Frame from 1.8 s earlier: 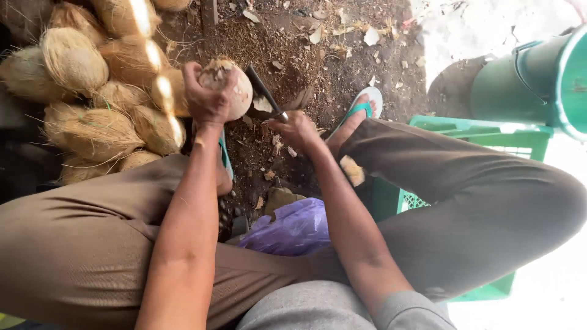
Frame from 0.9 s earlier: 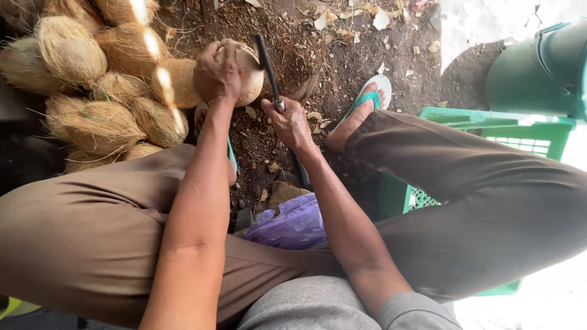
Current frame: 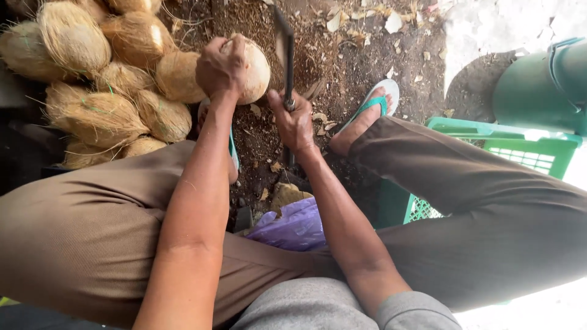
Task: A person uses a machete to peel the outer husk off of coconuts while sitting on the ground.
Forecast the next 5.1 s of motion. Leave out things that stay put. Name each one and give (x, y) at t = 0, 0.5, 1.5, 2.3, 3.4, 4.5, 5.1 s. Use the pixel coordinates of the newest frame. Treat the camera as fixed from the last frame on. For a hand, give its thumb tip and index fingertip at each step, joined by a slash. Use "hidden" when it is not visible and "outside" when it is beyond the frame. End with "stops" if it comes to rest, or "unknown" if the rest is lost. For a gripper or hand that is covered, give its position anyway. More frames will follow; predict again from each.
dark machete: (288, 64) (278, 73) (304, 52) (316, 39) (286, 67) (287, 71) (309, 56)
left hand: (238, 30)/(234, 56) (257, 53)/(226, 39) (245, 40)/(231, 42) (252, 38)/(238, 36) (272, 58)/(232, 29) (247, 38)/(242, 46) (251, 41)/(243, 59)
right hand: (272, 95)/(283, 112) (272, 100)/(281, 115) (282, 87)/(288, 103) (294, 75)/(297, 96) (278, 95)/(286, 106) (282, 97)/(284, 114) (291, 86)/(296, 104)

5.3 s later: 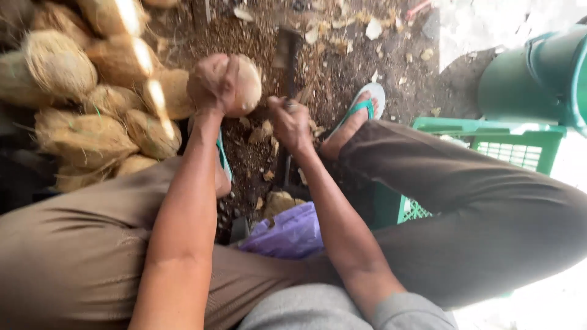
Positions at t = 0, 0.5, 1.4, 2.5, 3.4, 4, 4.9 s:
pale peeled coconut: (233, 85) (228, 87) (231, 84) (232, 87) (229, 88) (226, 88) (221, 90)
dark machete: (290, 72) (285, 72) (285, 67) (283, 77) (265, 85) (267, 90) (306, 56)
left hand: (237, 61)/(231, 76) (223, 56)/(213, 68) (225, 58)/(217, 67) (236, 57)/(224, 70) (239, 64)/(223, 65) (233, 64)/(222, 67) (207, 62)/(210, 73)
right hand: (274, 104)/(278, 118) (271, 101)/(280, 118) (270, 104)/(278, 122) (267, 106)/(274, 121) (256, 116)/(263, 128) (261, 118)/(270, 129) (295, 92)/(298, 103)

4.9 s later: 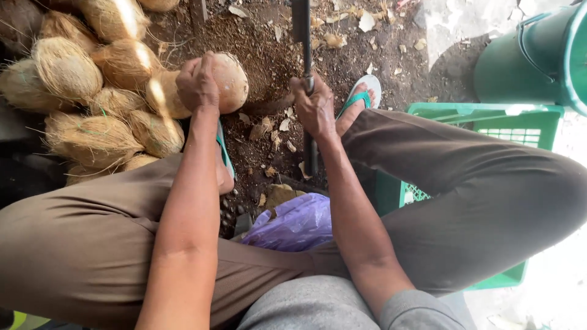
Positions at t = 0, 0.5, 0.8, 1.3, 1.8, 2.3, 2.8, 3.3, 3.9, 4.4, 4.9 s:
pale peeled coconut: (221, 83) (224, 81) (223, 82) (221, 82) (218, 82) (217, 79) (217, 72) (231, 88) (238, 84) (236, 86) (229, 85)
dark machete: (305, 46) (265, 82) (249, 78) (252, 79) (246, 87) (263, 70) (267, 58) (277, 81) (278, 54) (281, 55) (283, 77)
left hand: (206, 56)/(210, 67) (193, 55)/(209, 77) (197, 56)/(209, 75) (197, 57)/(201, 75) (183, 62)/(200, 68) (187, 60)/(202, 73) (187, 56)/(202, 64) (233, 55)/(231, 74) (241, 54)/(235, 77) (234, 57)/(232, 77) (231, 48)/(220, 72)
right hand: (295, 83)/(298, 94) (266, 107)/(274, 120) (260, 105)/(267, 117) (261, 105)/(270, 121) (256, 107)/(266, 124) (265, 98)/(273, 115) (261, 99)/(268, 111) (275, 110)/(280, 116) (274, 93)/(282, 109) (273, 91)/(284, 109) (277, 105)/(285, 116)

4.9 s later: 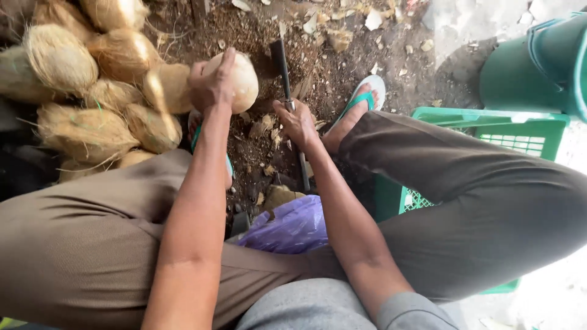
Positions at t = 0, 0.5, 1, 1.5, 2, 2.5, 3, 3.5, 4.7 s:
dark machete: (284, 77) (280, 63) (269, 66) (265, 80) (287, 58) (284, 59) (277, 79) (277, 84) (282, 71)
left hand: (232, 46)/(220, 69) (224, 53)/(227, 69) (227, 52)/(226, 70) (227, 51)/(228, 67) (230, 52)/(231, 69) (230, 52)/(230, 66) (226, 59)/(222, 65) (231, 51)/(231, 65) (222, 43)/(215, 68)
right hand: (277, 104)/(285, 116) (273, 93)/(282, 110) (268, 97)/(277, 116) (263, 102)/(272, 118) (265, 93)/(271, 110) (265, 97)/(273, 112) (272, 105)/(279, 119) (272, 105)/(282, 123) (273, 105)/(280, 118)

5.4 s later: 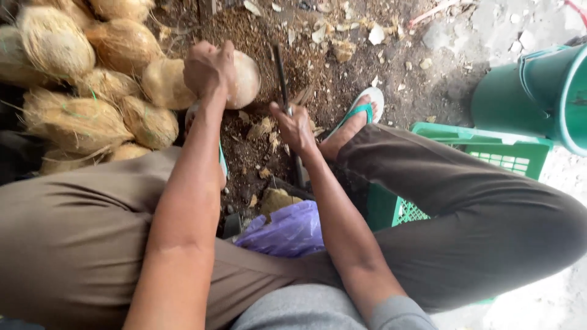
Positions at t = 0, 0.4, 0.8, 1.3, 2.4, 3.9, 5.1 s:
dark machete: (282, 81) (274, 84) (279, 77) (274, 62) (285, 63) (269, 72) (291, 65)
left hand: (225, 31)/(216, 56) (227, 37)/(219, 57) (242, 46)/(223, 64) (225, 38)/(229, 59) (232, 41)/(228, 55) (223, 37)/(227, 61) (227, 49)/(235, 56)
right hand: (272, 98)/(274, 116) (267, 108)/(276, 125) (276, 104)/(282, 116) (274, 96)/(278, 107) (274, 93)/(281, 113) (271, 101)/(283, 119) (285, 96)/(288, 113)

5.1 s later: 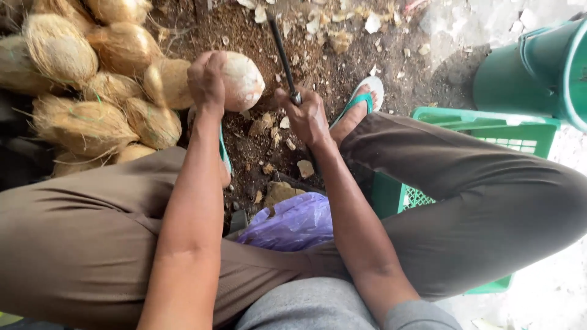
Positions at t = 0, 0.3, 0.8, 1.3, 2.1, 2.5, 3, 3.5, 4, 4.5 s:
dark machete: (283, 59) (267, 81) (263, 79) (286, 65) (272, 73) (267, 73) (280, 83) (279, 61) (280, 70) (287, 78)
left hand: (219, 47)/(228, 54) (216, 44)/(224, 61) (220, 46)/(227, 59) (220, 45)/(228, 62) (212, 36)/(222, 60) (219, 41)/(223, 63) (214, 41)/(220, 60) (218, 40)/(224, 58) (239, 46)/(225, 53) (265, 93)/(233, 56)
right hand: (279, 90)/(283, 107) (270, 108)/(276, 125) (269, 106)/(281, 123) (280, 97)/(279, 109) (271, 104)/(282, 119) (272, 107)/(279, 120) (279, 107)/(288, 122) (276, 98)/(275, 109) (274, 101)/(283, 116) (282, 106)/(287, 116)

